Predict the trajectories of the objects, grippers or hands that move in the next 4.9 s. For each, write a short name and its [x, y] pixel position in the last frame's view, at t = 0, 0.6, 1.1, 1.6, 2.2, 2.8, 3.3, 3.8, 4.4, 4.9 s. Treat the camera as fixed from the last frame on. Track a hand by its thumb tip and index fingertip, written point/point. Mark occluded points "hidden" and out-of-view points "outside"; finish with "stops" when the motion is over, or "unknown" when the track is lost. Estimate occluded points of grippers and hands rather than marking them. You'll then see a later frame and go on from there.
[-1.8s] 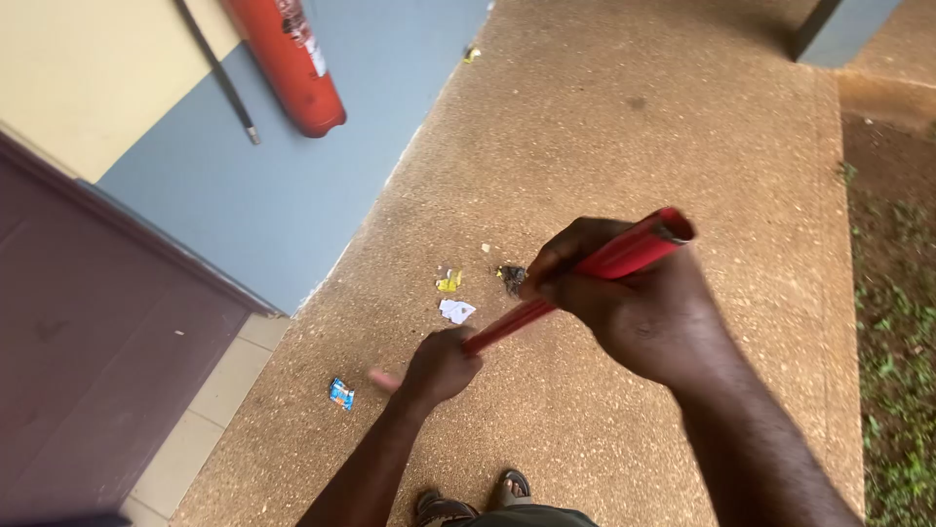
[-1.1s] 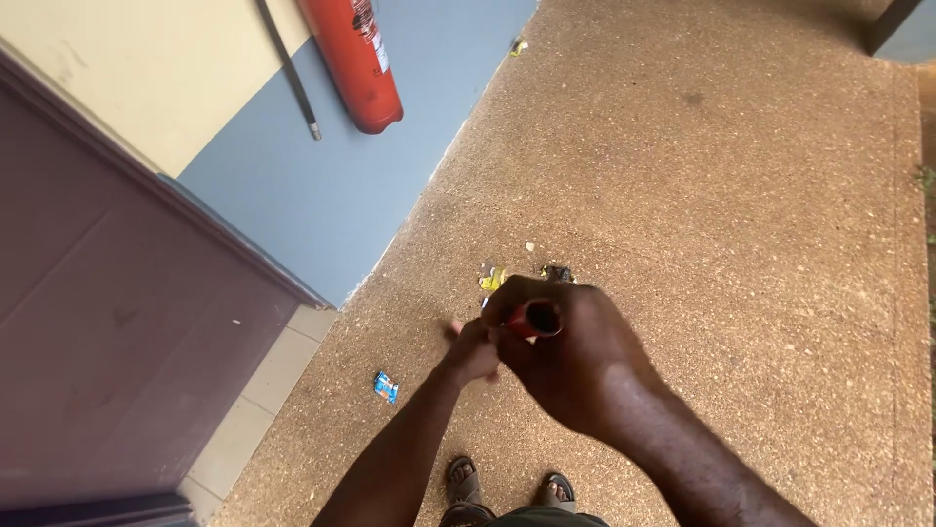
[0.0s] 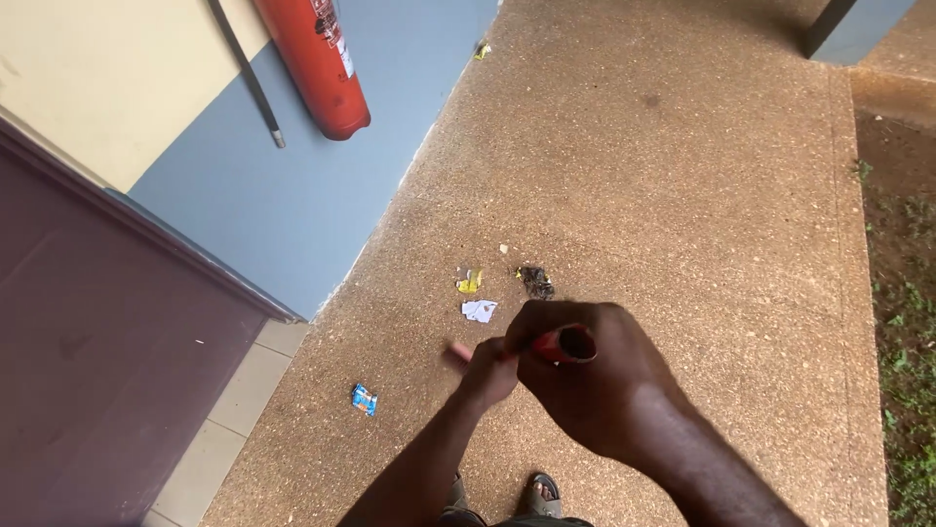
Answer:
red broom with pink head: [509, 356] [503, 301] [513, 231] [549, 217] [425, 408] [485, 284] [402, 285] [480, 179] [395, 238] [404, 195]
blue wrapper: [364, 398] [364, 398] [364, 398] [472, 161] [469, 141] stops
left hand: [522, 349]/[522, 356] [495, 326]/[494, 325] [506, 268]/[509, 271] [550, 241]/[550, 242] [428, 416]/[430, 413] [500, 286]/[496, 293] [416, 308]/[415, 307] [497, 206]/[495, 212] [402, 267]/[404, 266] [410, 225]/[414, 227]
right hand: [510, 353]/[502, 358] [590, 202]/[582, 192] [565, 144]/[558, 142] [624, 181]/[616, 178] [491, 331]/[484, 327] [516, 292]/[508, 274] [460, 161]/[447, 166] [529, 106]/[522, 98] [457, 117]/[457, 131] [492, 66]/[480, 75]

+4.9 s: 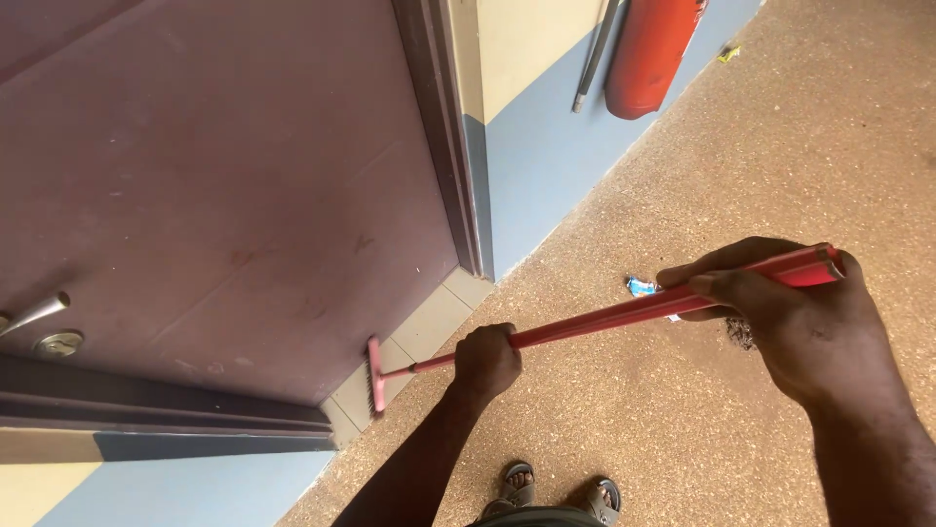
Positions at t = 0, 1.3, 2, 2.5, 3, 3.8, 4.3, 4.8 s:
red broom with pink head: [518, 340] [480, 323] [493, 447] [426, 525] outside [545, 501] outside [541, 523]
yellow wrapper: [602, 362] [602, 362] [602, 362] [602, 362] [602, 362] [504, 404] [455, 481] [455, 481]
crumpled white paper: [605, 378] [605, 378] [605, 378] [605, 378] [578, 393] [518, 428] [556, 491] [556, 491]
left hand: [510, 346]/[513, 347] [481, 321]/[484, 322] [520, 432]/[515, 435] [453, 498]/[455, 492] [518, 504]/[519, 491] [562, 468]/[566, 455] outside [564, 492]/[588, 489]
right hand: [712, 286]/[687, 283] [580, 288]/[573, 292] [509, 477]/[520, 477] outside outside outside outside outside

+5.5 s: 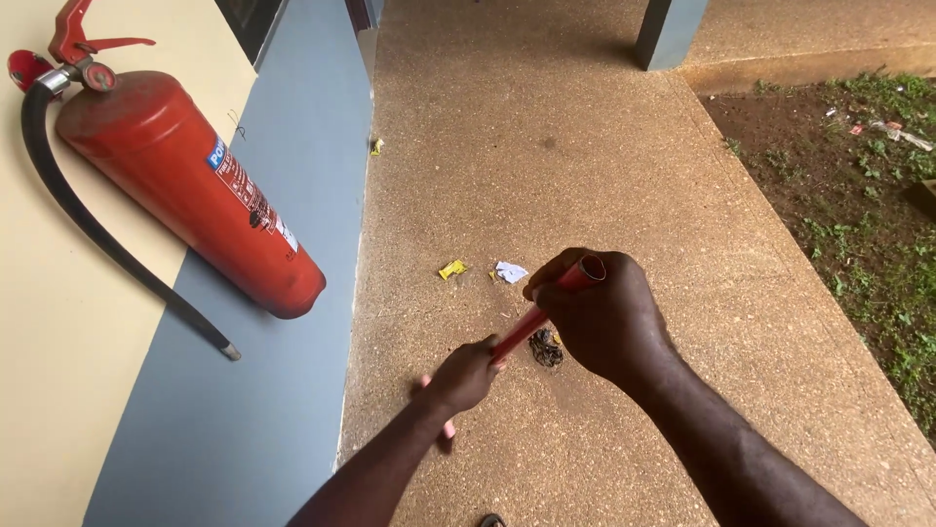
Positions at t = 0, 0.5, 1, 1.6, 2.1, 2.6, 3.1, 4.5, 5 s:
red broom with pink head: [499, 353] [539, 336] [563, 355] [634, 345] [617, 353] [706, 379] [635, 404] [764, 427] [650, 432]
left hand: [504, 359]/[502, 361] [540, 349]/[538, 341] [569, 360]/[564, 353] [614, 352]/[608, 350] [597, 361]/[620, 323] [675, 380]/[664, 378] [606, 413]/[635, 370] [719, 428]/[713, 432] [636, 436]/[635, 435]
right hand: [544, 294]/[539, 298] [587, 284]/[583, 284] [592, 285]/[585, 288] [777, 240]/[769, 241] [684, 320]/[678, 324] [921, 215]/[907, 210] [713, 375]/[686, 365] outside [692, 345]/[691, 331]

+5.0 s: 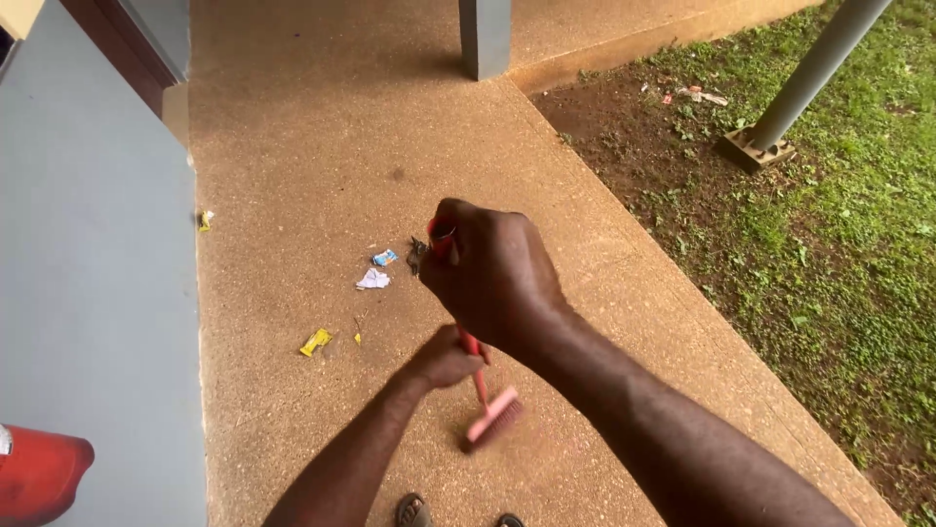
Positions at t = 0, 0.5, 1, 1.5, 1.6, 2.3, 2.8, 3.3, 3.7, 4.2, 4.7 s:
red broom with pink head: [469, 344] [456, 292] [400, 366] [384, 333] [376, 349] [338, 317] [548, 367] [524, 242] [608, 251] [535, 268] [555, 223]
left hand: [487, 359]/[488, 359] [460, 316]/[465, 317] [423, 336]/[428, 317] [427, 337]/[427, 329] [405, 369]/[400, 374] [377, 314]/[382, 308] [563, 391]/[564, 394] [561, 281]/[546, 253] [598, 279]/[597, 283] [561, 259]/[560, 248] [558, 244]/[558, 254]
right hand: [437, 249]/[438, 239] [432, 222]/[420, 195] [315, 313]/[298, 311] [333, 282]/[300, 270] [298, 281]/[263, 264] [292, 340]/[269, 328] [434, 257]/[427, 246] [508, 240]/[500, 238] [593, 124]/[599, 83] [477, 174]/[466, 141] [545, 126]/[544, 137]

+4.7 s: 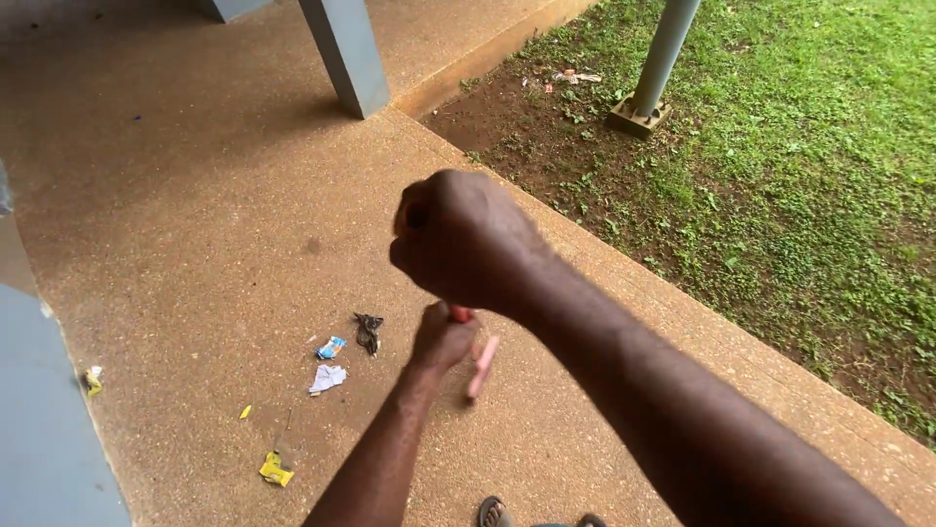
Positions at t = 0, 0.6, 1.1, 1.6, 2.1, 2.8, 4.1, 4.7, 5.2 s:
red broom with pink head: [461, 313] [447, 332] [504, 253] [554, 296] [530, 268] [628, 267] [578, 249] [568, 202] [641, 225]
left hand: [473, 319]/[477, 328] [451, 346]/[452, 349] [505, 271]/[502, 281] [557, 316]/[557, 319] [508, 288]/[505, 293] [613, 293]/[612, 296] [559, 279]/[561, 279] [544, 237]/[543, 245] [652, 203]/[632, 191]
right hand: [412, 242]/[416, 251] [403, 262]/[407, 263] [487, 161]/[510, 164] [526, 203]/[542, 222] [604, 205]/[598, 212] [650, 180]/[666, 196] [595, 155]/[607, 168] [627, 112]/[621, 114] [607, 145]/[606, 153]

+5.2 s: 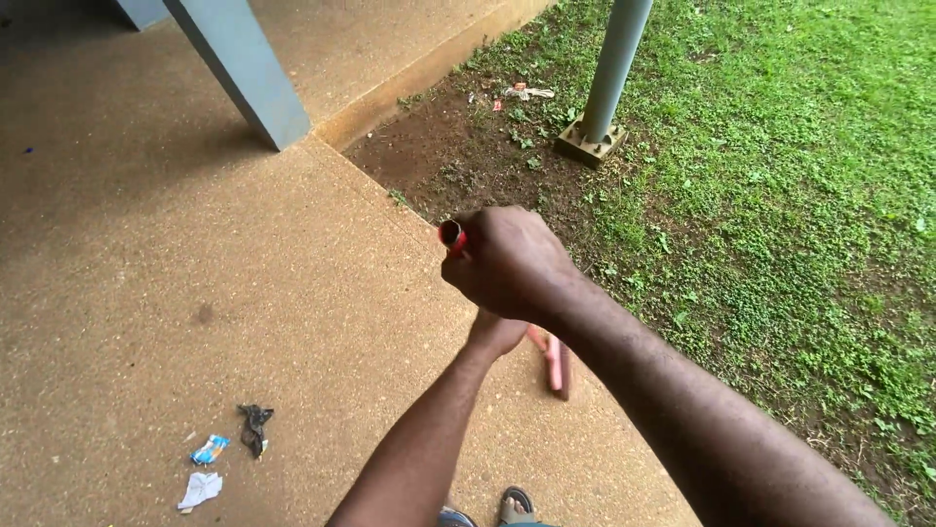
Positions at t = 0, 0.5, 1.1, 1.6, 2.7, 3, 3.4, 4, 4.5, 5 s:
red broom with pink head: [524, 326] [352, 335] [346, 302] [327, 295] [365, 202] [317, 220] [331, 158] [277, 177] [199, 178] [234, 232]
left hand: [549, 282]/[534, 261] [369, 344]/[362, 355] [385, 311]/[382, 319] [362, 282]/[363, 280] [388, 228]/[391, 220] [332, 249]/[331, 262] [359, 179]/[357, 188] [309, 211]/[308, 217] [236, 216]/[239, 230] [267, 265]/[254, 272]
right hand: [452, 256]/[455, 262] [336, 296]/[339, 303] [267, 258]/[285, 255] [276, 250]/[287, 257] [299, 132]/[316, 138] [301, 140]/[302, 151] [277, 84]/[280, 87] [221, 105]/[225, 114] [150, 69]/[149, 77] [134, 130]/[137, 139]

